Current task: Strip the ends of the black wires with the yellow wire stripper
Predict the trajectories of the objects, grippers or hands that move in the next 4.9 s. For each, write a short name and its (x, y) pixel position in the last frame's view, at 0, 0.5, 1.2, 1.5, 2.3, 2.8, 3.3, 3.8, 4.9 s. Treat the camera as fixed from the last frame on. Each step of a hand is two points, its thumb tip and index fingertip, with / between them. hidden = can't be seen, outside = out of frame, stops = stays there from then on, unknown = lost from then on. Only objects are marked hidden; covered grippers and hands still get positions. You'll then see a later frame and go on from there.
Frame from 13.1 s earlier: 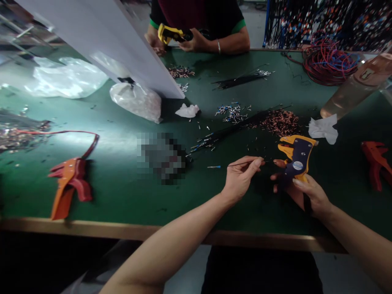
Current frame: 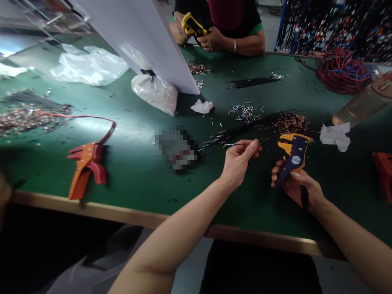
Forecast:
yellow and navy wire stripper: (296, 158) (289, 165) (292, 167) (292, 170) (291, 167) (291, 168) (291, 170) (305, 158) (298, 163)
black wire with blue tip: (243, 144) (246, 145) (249, 147) (249, 147) (242, 146) (245, 147) (245, 146) (249, 150) (246, 151)
left hand: (262, 140)/(257, 145) (264, 143)/(259, 149) (266, 145)/(261, 150) (266, 145)/(261, 151) (262, 142)/(258, 148) (265, 144)/(261, 151) (264, 144)/(260, 150) (269, 149)/(265, 155) (266, 148)/(263, 154)
right hand: (291, 173)/(279, 165) (288, 184)/(271, 175) (286, 181)/(277, 184) (284, 182)/(277, 186) (287, 184)/(272, 172) (284, 183)/(275, 182) (283, 184)/(275, 183) (296, 173)/(282, 157) (283, 176)/(279, 168)

